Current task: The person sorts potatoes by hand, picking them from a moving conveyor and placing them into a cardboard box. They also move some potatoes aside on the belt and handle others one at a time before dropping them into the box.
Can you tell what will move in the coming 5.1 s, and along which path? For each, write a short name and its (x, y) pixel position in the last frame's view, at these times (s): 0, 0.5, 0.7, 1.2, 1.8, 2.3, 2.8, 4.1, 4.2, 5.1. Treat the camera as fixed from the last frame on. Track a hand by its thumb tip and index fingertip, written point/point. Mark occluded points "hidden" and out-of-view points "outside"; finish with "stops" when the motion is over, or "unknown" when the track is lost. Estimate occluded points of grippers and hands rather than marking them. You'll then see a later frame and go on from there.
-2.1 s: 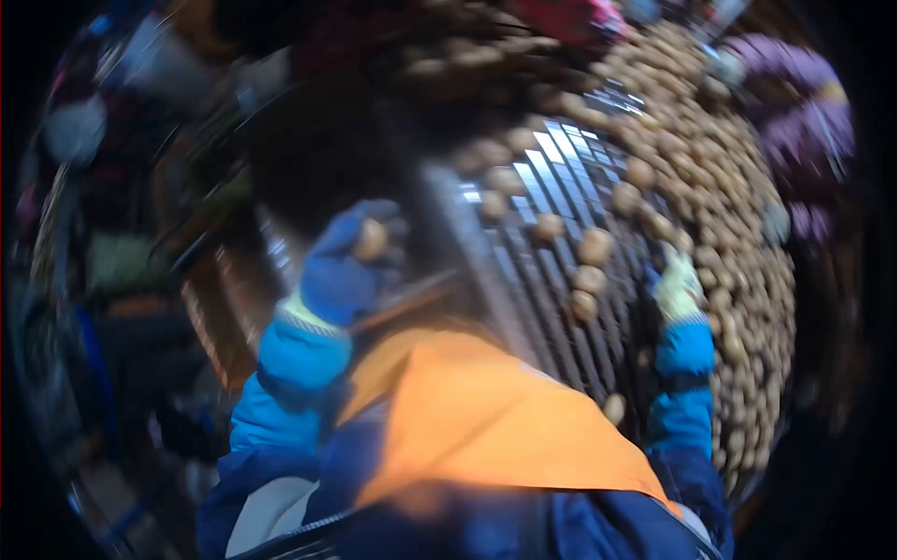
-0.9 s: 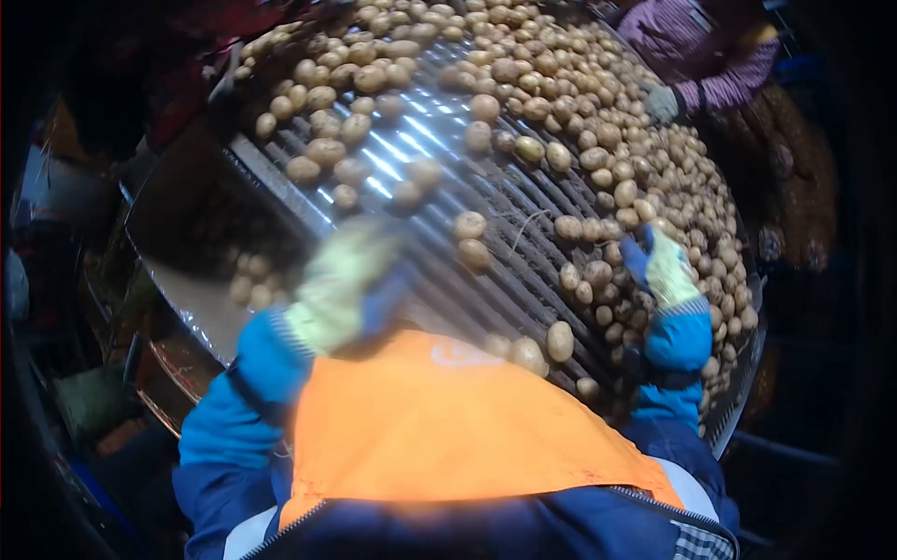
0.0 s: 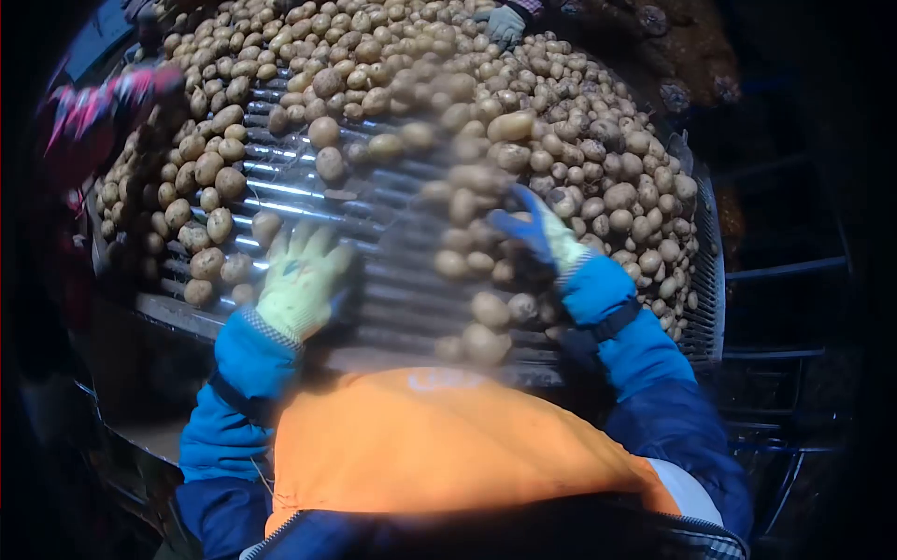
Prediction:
round tan potato: hidden hidden hidden hidden hidden (356, 207) (330, 234) (210, 558) (226, 544) hidden
left hand: (334, 288)/(347, 249) (249, 282)/(244, 233) (335, 298)/(346, 255) (291, 279)/(279, 246) (293, 295)/(282, 267) (302, 334)/(304, 321) (245, 341)/(259, 274) (199, 552)/(192, 552) (196, 555)/(200, 547) (259, 293)/(252, 265)
right hand: (494, 222)/(501, 193) (463, 87)/(453, 102) (496, 95)/(517, 79) (348, 200)/(360, 136) (386, 294)/(346, 259) (371, 210)/(352, 179) (307, 223)/(307, 210) (285, 226)/(269, 190) (328, 209)/(318, 176) (407, 239)/(398, 214)

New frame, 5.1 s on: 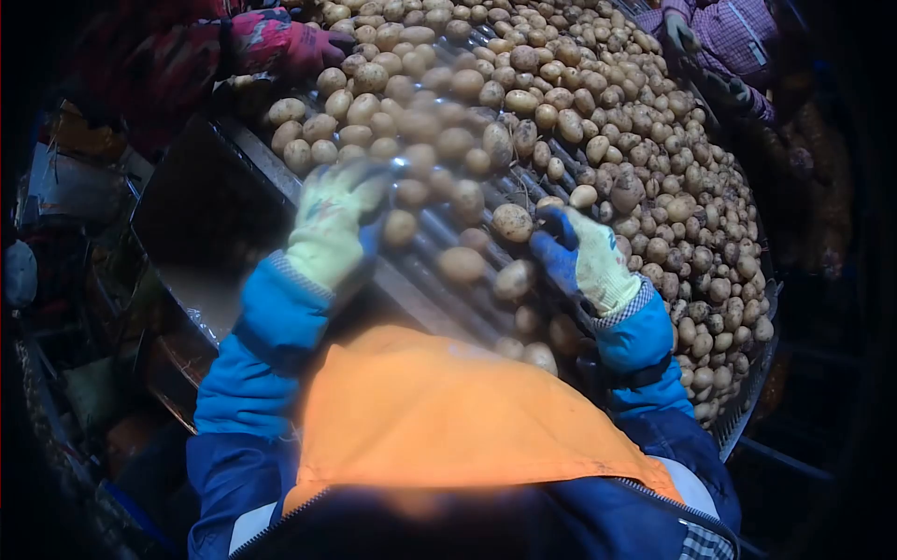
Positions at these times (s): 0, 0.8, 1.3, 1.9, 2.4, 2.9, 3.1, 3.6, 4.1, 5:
pair of tan potatoes: hidden (428, 241) (394, 251) (416, 223) (407, 215) (404, 213) (391, 210) (216, 316) (192, 421) (144, 376)
pair of small potatoes: hidden hidden hidden hidden (589, 200) (594, 202) (509, 185) (225, 277) hidden hidden
left hand: (381, 208)/(390, 179) (382, 227)/(422, 210) (396, 255)/(408, 197) (392, 224)/(424, 194) (372, 188)/(428, 199) (369, 185)/(423, 196) (362, 186)/(411, 181) (201, 316)/(237, 284) (176, 427)/(188, 404) (120, 393)/(119, 358)
right hand: (539, 240)/(541, 213) (446, 258)/(448, 211) (447, 205)/(450, 185) (534, 185)/(550, 134) (534, 222)/(539, 182) (585, 204)/(584, 167) (511, 198)/(495, 154) (216, 283)/(222, 281) (96, 276)/(100, 278) (311, 222)/(312, 188)

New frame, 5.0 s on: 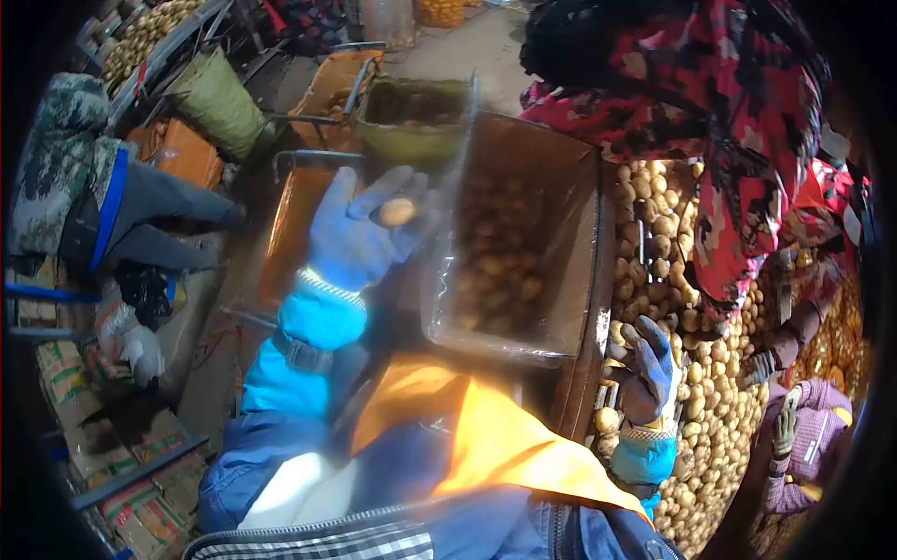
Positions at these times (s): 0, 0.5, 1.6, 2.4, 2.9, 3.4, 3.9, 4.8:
left hand: (345, 174)/(401, 170) (244, 309)/(241, 289) (604, 426)/(630, 427) (648, 340)/(640, 339) (649, 378)/(641, 383) (632, 410)/(659, 417) (636, 385)/(657, 392) (666, 396)/(656, 413)
right hand: (644, 345)/(642, 321) (641, 346)/(637, 321) (600, 470)/(624, 450) (602, 408)/(606, 399) (698, 450)/(708, 454) (650, 439)/(677, 427) (692, 422)/(701, 415) (667, 432)/(671, 421)

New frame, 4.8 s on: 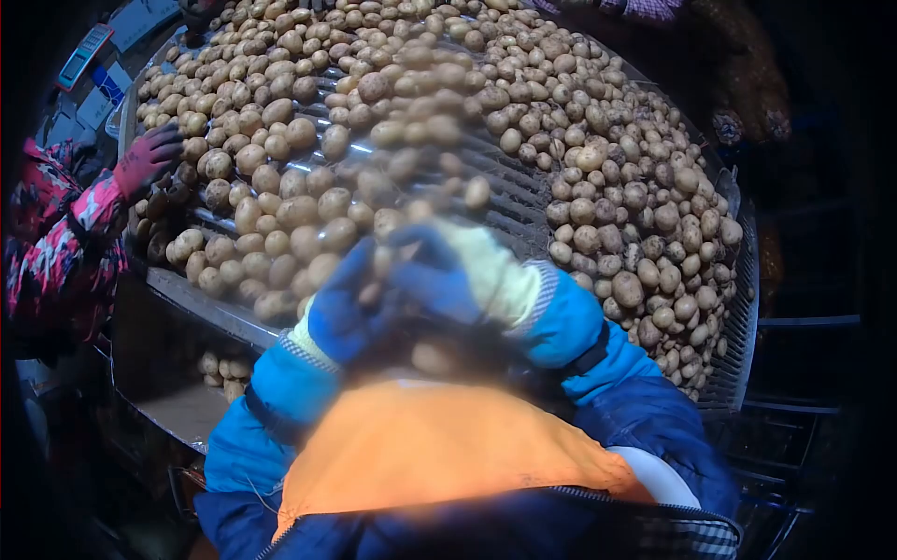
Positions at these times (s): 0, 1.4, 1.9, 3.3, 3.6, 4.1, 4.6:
handful of small potatoes: (376, 277) (337, 291) (348, 287) (312, 290) (313, 282) (257, 331) (170, 469)
small pale potato piece: hidden hidden hidden hidden hidden (285, 292) (275, 319)
left hand: (358, 243)/(393, 246) (300, 254)/(344, 230) (319, 264)/(353, 239) (288, 267)/(311, 238) (285, 264)/(313, 239) (218, 315)/(236, 290) (148, 473)/(158, 478)
right hand: (402, 270)/(399, 242) (433, 189)/(434, 157) (455, 202)/(445, 182) (469, 166)/(462, 134) (340, 280)/(329, 233) (291, 320)/(270, 274) (281, 335)/(258, 296)

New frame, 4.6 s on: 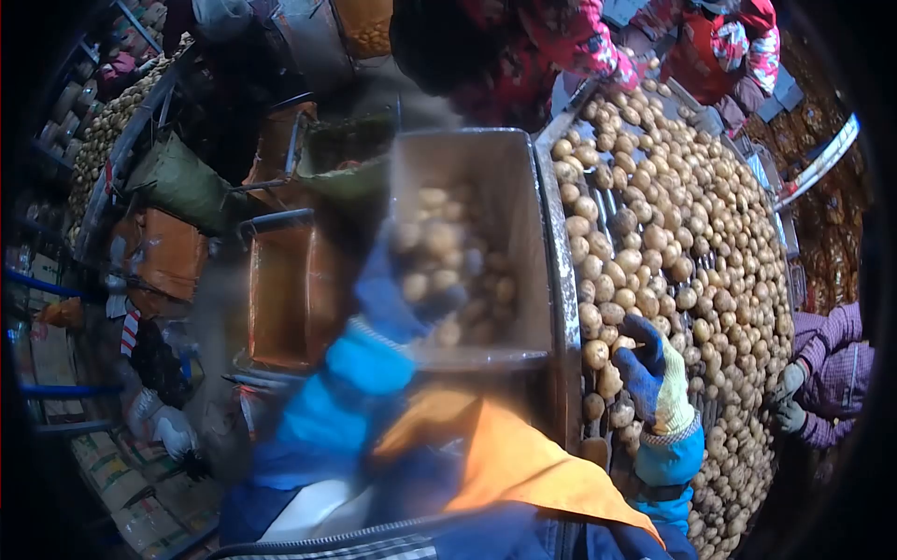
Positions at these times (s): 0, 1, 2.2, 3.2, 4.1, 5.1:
large lumpy potato: hidden hidden (611, 378) (258, 306) hidden hidden
oval yellow potato: (594, 453) (594, 453) (608, 441) hidden hidden hidden
left hand: (395, 220)/(406, 242) (609, 388)/(639, 372) (620, 353)/(630, 353) (259, 302)/(257, 283) (613, 405)/(633, 401) (671, 321)/(657, 323)
right hand: (619, 355)/(628, 320) (636, 474)/(669, 454) (599, 458)/(615, 418) (657, 361)/(668, 335) (664, 396)/(673, 382) (668, 357)/(673, 349)

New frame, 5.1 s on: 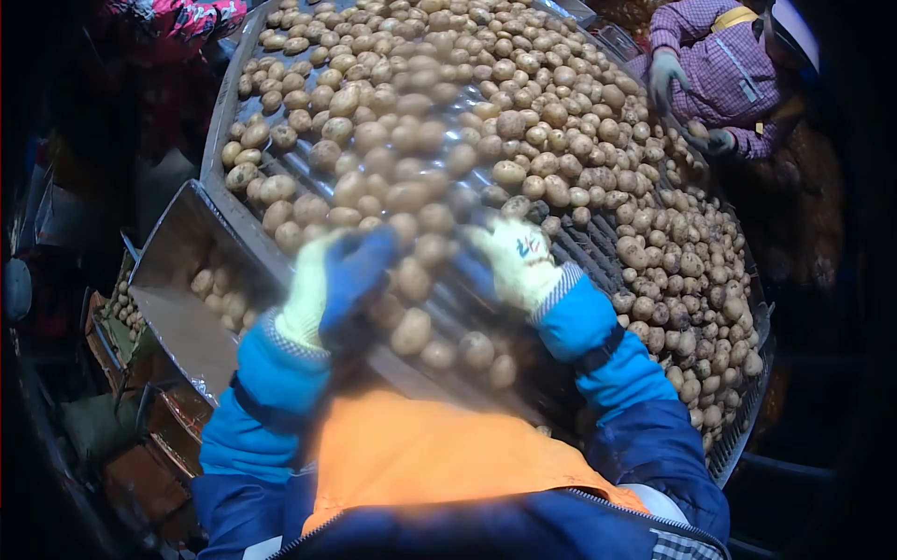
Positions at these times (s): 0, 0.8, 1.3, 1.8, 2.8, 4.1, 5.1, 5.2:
left hand: (396, 241)/(396, 247) (398, 241)/(401, 226) (341, 246)/(353, 240) (339, 242)/(356, 241) (337, 246)/(355, 243) (339, 243)/(358, 238) (337, 249)/(352, 235) (320, 243)/(343, 229)
right hand: (464, 251)/(469, 234) (519, 257)/(531, 203) (477, 133)/(481, 119) (496, 151)/(491, 137) (454, 167)/(457, 161) (445, 148)/(450, 154) (360, 127)/(368, 123) (357, 130)/(371, 124)

